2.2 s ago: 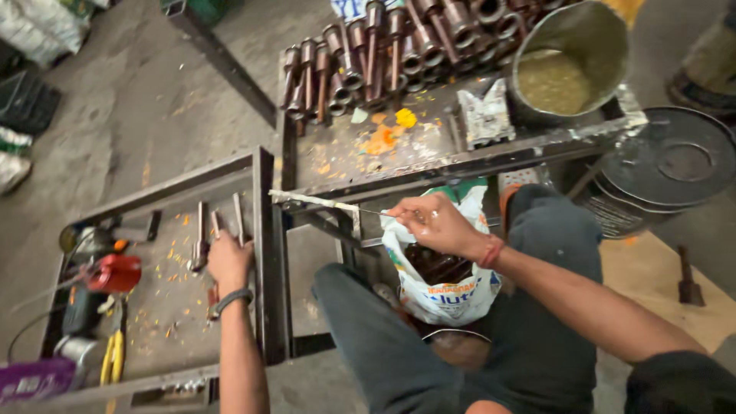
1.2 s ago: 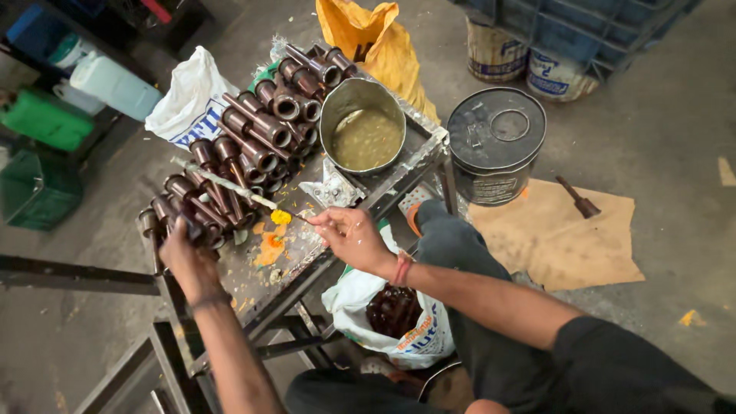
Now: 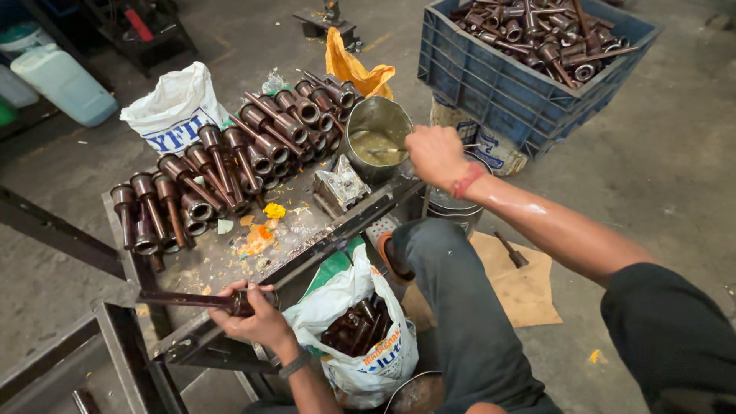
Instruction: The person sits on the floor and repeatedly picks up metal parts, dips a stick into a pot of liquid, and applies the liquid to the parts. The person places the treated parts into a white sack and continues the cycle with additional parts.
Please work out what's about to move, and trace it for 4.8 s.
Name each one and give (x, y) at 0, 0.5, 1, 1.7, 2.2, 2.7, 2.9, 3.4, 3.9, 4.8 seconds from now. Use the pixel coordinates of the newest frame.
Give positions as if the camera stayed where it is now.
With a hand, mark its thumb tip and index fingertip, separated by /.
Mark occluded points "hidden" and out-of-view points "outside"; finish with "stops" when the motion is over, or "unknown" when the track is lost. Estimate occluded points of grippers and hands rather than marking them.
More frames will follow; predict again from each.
thin coated applicator stick: (391, 149) (408, 152) (409, 152) (276, 269) (277, 300) (282, 301) (295, 279) (299, 278) (295, 282) (236, 296)
brown metal flared tube: (213, 301) (207, 309) (213, 306) (118, 406) (167, 349) (191, 329) (227, 287) (234, 288) (218, 304) outside
left hand: (251, 284)/(230, 290) (254, 288)/(234, 293) (256, 288)/(236, 292) (135, 405)/(133, 384) (170, 372)/(166, 354) (211, 330)/(198, 323) (272, 299)/(239, 290) (280, 292)/(249, 282) (266, 293)/(231, 288) outside
right hand: (421, 154)/(420, 152) (469, 172)/(455, 166) (477, 174)/(465, 167) (325, 252)/(316, 247) (326, 277)/(315, 278) (322, 289)/(304, 291) (305, 278)/(300, 279) (311, 276)/(302, 277) (309, 276)/(301, 279) (308, 271)/(302, 272)

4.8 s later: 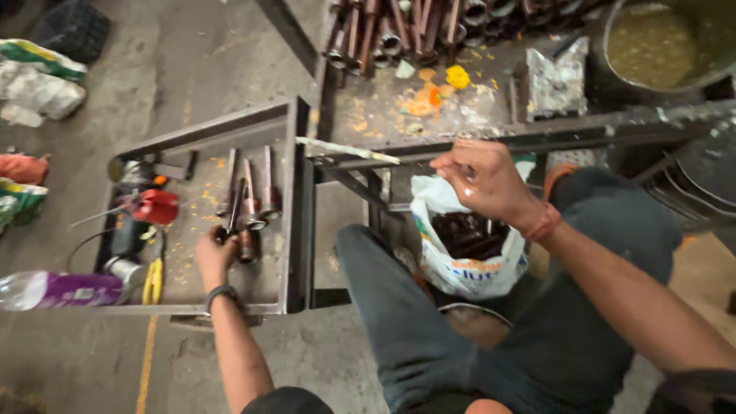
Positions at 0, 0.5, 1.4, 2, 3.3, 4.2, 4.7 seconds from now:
thin coated applicator stick: (368, 154) (418, 48) outside outside (726, 82) (714, 76) (699, 77)
brown metal flared tube: hidden hidden outside (398, 136) (400, 134) (415, 157) (639, 335)
left hand: (232, 238)/(220, 231) (418, 175)/(413, 159) (465, 6)/outside (384, 181)/(384, 133) (424, 159)/(380, 126) (425, 184)/(400, 123) (597, 367)/(676, 314)
right hand: (443, 168)/(437, 166) (491, 121)/(492, 112) (584, 79)/(591, 67) (569, 93)/(571, 83) outside outside outside

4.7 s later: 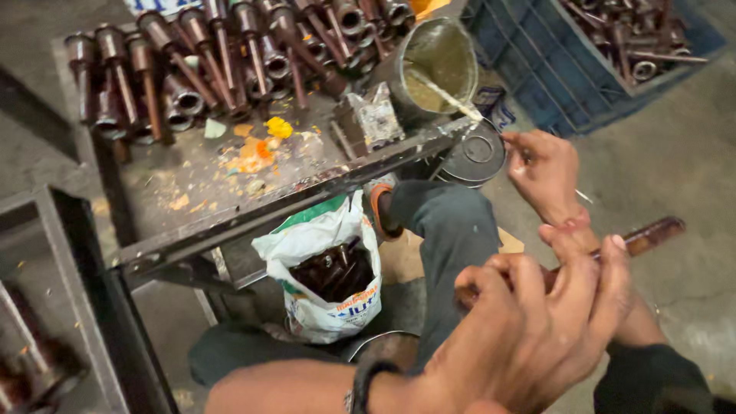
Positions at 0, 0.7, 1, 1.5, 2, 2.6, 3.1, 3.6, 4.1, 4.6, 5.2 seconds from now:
thin coated applicator stick: (458, 103) (464, 103) (458, 98) (449, 103) (450, 102) (395, 107) (268, 248) (313, 222) (342, 215) (320, 234) (253, 236)
brown metal flared tube: (587, 262) (569, 296) (559, 288) (544, 295) (515, 292) (208, 206) (120, 259) (238, 203) (270, 194) (239, 226) (36, 327)
left hand: (574, 303)/(600, 236) (568, 308)/(598, 266) (582, 312)/(590, 259) (573, 327)/(575, 268) (540, 323)/(546, 270) (256, 218)/(223, 189) (121, 268)/(114, 244) (279, 219)/(248, 192) (309, 221)/(285, 186) (295, 224)/(255, 202) (63, 348)/(21, 345)
right hand: (518, 148)/(508, 136) (524, 148)/(517, 140) (519, 148)/(512, 139) (503, 146)/(500, 138) (507, 147)/(503, 137) (460, 169)/(454, 158) (353, 243)/(339, 239) (322, 226)/(322, 226) (341, 219)/(336, 214) (336, 236)/(326, 232) (341, 243)/(329, 239)

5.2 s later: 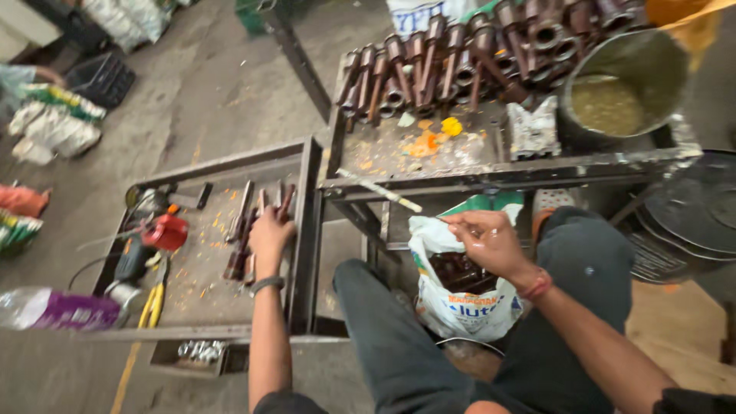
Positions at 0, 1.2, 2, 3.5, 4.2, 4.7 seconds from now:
thin coated applicator stick: (389, 194) (486, 116) (503, 111) (651, 100) (607, 155) (440, 246)
brown metal flared tube: (284, 209) hidden hidden hidden (277, 233) (277, 233)
brown metal flared tube: hidden (424, 57) (409, 140) (457, 231) (339, 198) (336, 197)
left hand: (289, 226)/(276, 215) (424, 60)/(416, 57) (399, 129)/(384, 111) (472, 251)/(471, 240) (352, 186)/(361, 186) (334, 205)/(355, 183)
right hand: (450, 226)/(441, 219) (523, 182)/(519, 171) (521, 184)/(520, 173) (720, 150)/(717, 143) (661, 230)/(650, 231) (497, 302)/(491, 299)

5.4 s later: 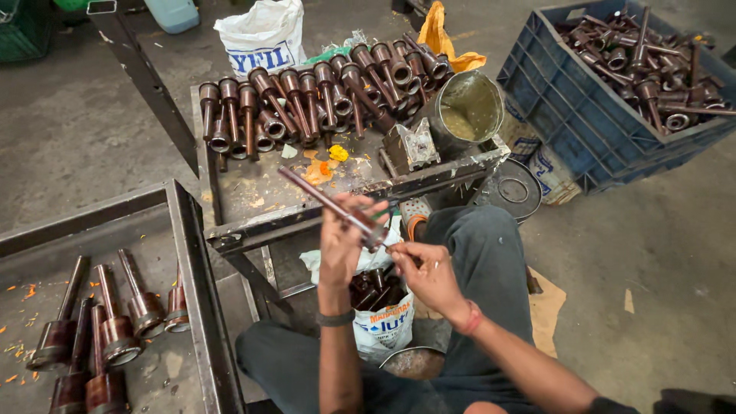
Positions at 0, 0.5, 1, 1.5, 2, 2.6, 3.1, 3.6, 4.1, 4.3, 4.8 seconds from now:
thin coated applicator stick: (389, 248) (403, 250) (406, 256) (375, 248) (307, 211) (341, 130) (374, 114) (380, 106) (371, 100) (372, 106) (455, 96)
brown metal flared tube: (339, 212) (352, 214) (356, 222) (261, 222) (106, 356) (101, 339) stops
brown metal flared tube: hidden hidden hidden hidden hidden (339, 90) (328, 101) (362, 84) (384, 135) (415, 106) (470, 208)
left hand: (355, 229)/(344, 194) (380, 234)/(373, 209) (383, 223)/(376, 220) (303, 221)/(274, 204) (92, 330)/(56, 331) (218, 199)/(200, 185) (305, 111)/(293, 113) (312, 114)/(305, 111) (338, 155)/(328, 135) (339, 135)/(335, 117) (402, 223)/(388, 218)
right hand: (396, 253)/(390, 251) (402, 253)/(396, 256) (407, 259)/(403, 264) (431, 268)/(424, 261) (369, 197)/(359, 194) (382, 173)/(375, 172) (409, 157)/(404, 153) (412, 156)/(405, 155) (401, 152)/(396, 151) (402, 153)/(397, 152) (490, 158)/(488, 153)

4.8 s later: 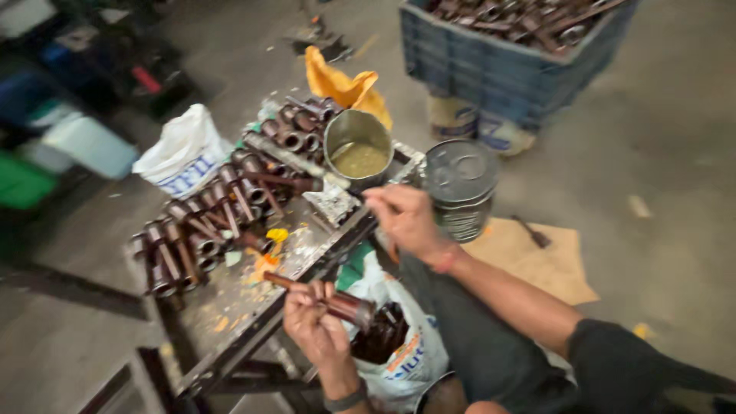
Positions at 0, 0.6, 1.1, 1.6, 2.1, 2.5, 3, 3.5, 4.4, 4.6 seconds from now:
thin coated applicator stick: (308, 167) (362, 157) (361, 154) (379, 160) (347, 251) (347, 366) (348, 358) (356, 356) (373, 337) (380, 317)
brown metal flared tube: (328, 300) (334, 346) (387, 318) (354, 323) (242, 371) (219, 388) (220, 383) (241, 371) (277, 344) (295, 309)
left hand: (321, 306)/(307, 307) (328, 318)/(327, 283) (382, 294)/(378, 289) (347, 298)/(334, 273) (240, 337)/(229, 325) (224, 360)/(213, 347) (246, 343)/(209, 344) (270, 328)/(224, 325) (315, 323)/(276, 299) (340, 321)/(317, 287)
right hand: (373, 201)/(370, 196) (384, 157)/(386, 155) (384, 157)/(383, 155) (428, 171)/(425, 170) (416, 259)/(417, 271) (417, 366)/(415, 379) (390, 361)/(384, 359) (384, 360)/(382, 367) (382, 340)/(384, 346) (389, 326)/(393, 337)

